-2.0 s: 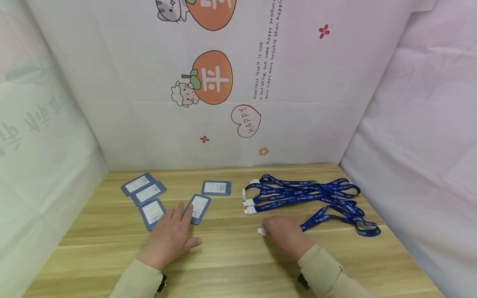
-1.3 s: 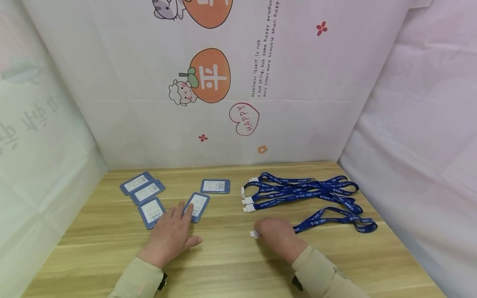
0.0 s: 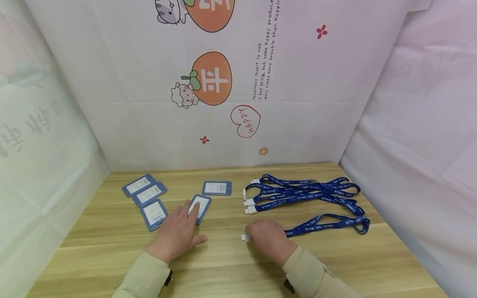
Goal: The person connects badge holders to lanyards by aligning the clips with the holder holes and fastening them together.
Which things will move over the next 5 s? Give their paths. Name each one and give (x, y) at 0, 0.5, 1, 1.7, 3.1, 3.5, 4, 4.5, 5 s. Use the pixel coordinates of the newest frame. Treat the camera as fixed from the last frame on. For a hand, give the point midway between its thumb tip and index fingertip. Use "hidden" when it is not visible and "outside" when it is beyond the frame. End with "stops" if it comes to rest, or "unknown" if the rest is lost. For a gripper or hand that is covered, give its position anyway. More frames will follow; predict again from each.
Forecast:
blue badge holder: (198, 209) (198, 209) (198, 209) (197, 210) (196, 215) (197, 216) (198, 219) (197, 222) (198, 224)
left hand: (207, 220) (210, 220) (209, 223) (209, 226) (211, 235) (211, 237) (212, 240) (212, 244) (213, 245)

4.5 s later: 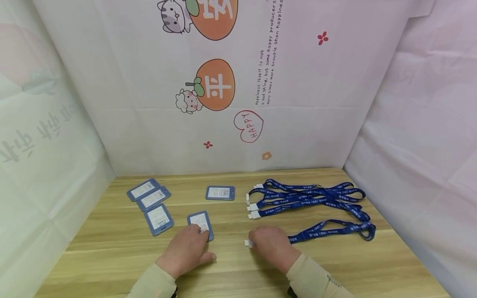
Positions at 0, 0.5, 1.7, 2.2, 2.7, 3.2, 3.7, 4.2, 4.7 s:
blue badge holder: (200, 226) (201, 227) (202, 233) (203, 235) (202, 239) (203, 241) (205, 244) stops

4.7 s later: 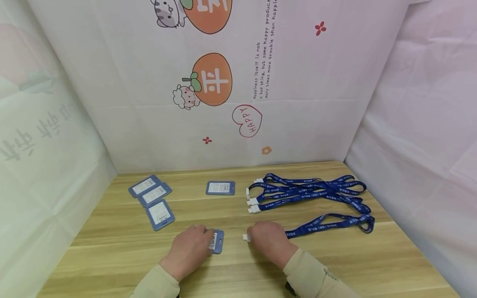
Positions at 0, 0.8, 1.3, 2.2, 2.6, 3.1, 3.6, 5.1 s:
blue badge holder: (206, 240) (210, 241) (211, 241) (213, 242) stops
blue lanyard with white clip: (312, 226) (307, 227) (306, 227) (303, 228) (300, 229) (298, 230) stops
right hand: (260, 239) (256, 239) (253, 239) (252, 240) (248, 240) stops

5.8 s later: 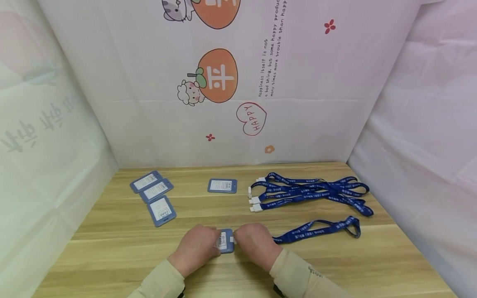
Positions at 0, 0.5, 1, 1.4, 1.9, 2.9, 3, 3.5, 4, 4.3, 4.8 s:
right hand: (246, 241) (244, 242) (243, 241) (244, 241) (244, 241) (247, 241) (249, 240) (257, 238) (270, 236) (276, 237) (288, 237)

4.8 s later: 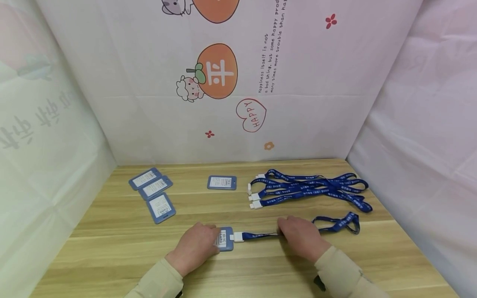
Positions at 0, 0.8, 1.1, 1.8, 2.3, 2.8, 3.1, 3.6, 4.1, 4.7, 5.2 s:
blue badge holder: (217, 239) (217, 239) (217, 239) (217, 241) (217, 243) (218, 247) (218, 249) (220, 254) (221, 259) (223, 264) (224, 268)
blue lanyard with white clip: (301, 232) (298, 234) (300, 235) (302, 240) (303, 242) (305, 245) (306, 246) (309, 249) (312, 253) (314, 257) (315, 259)
left hand: (222, 244) (223, 243) (222, 244) (223, 246) (223, 247) (224, 250) (226, 253) (226, 258) (227, 262) (226, 268) (229, 273)
right hand: (288, 233) (306, 234) (313, 234) (326, 240) (321, 241) (330, 243) (331, 243) (334, 246) (337, 250) (341, 254) (343, 255)

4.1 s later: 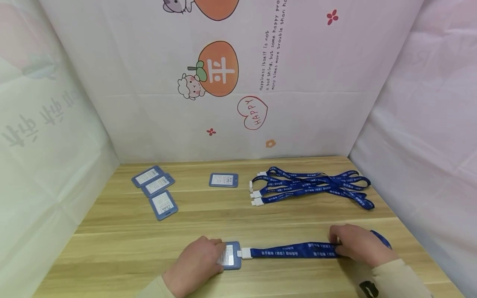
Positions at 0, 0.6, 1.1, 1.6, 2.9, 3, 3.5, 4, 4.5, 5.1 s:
blue badge holder: (223, 256) (225, 261) (226, 265) (228, 272) (236, 289) stops
blue lanyard with white clip: (313, 250) (315, 254) (316, 256) (319, 261) (326, 273) stops
left hand: (228, 258) (228, 264) (230, 269) (232, 279) outside stops
right hand: (339, 247) (342, 251) (345, 252) (348, 256) (356, 265) (356, 265) (358, 266) (357, 266) (339, 251) (306, 229)

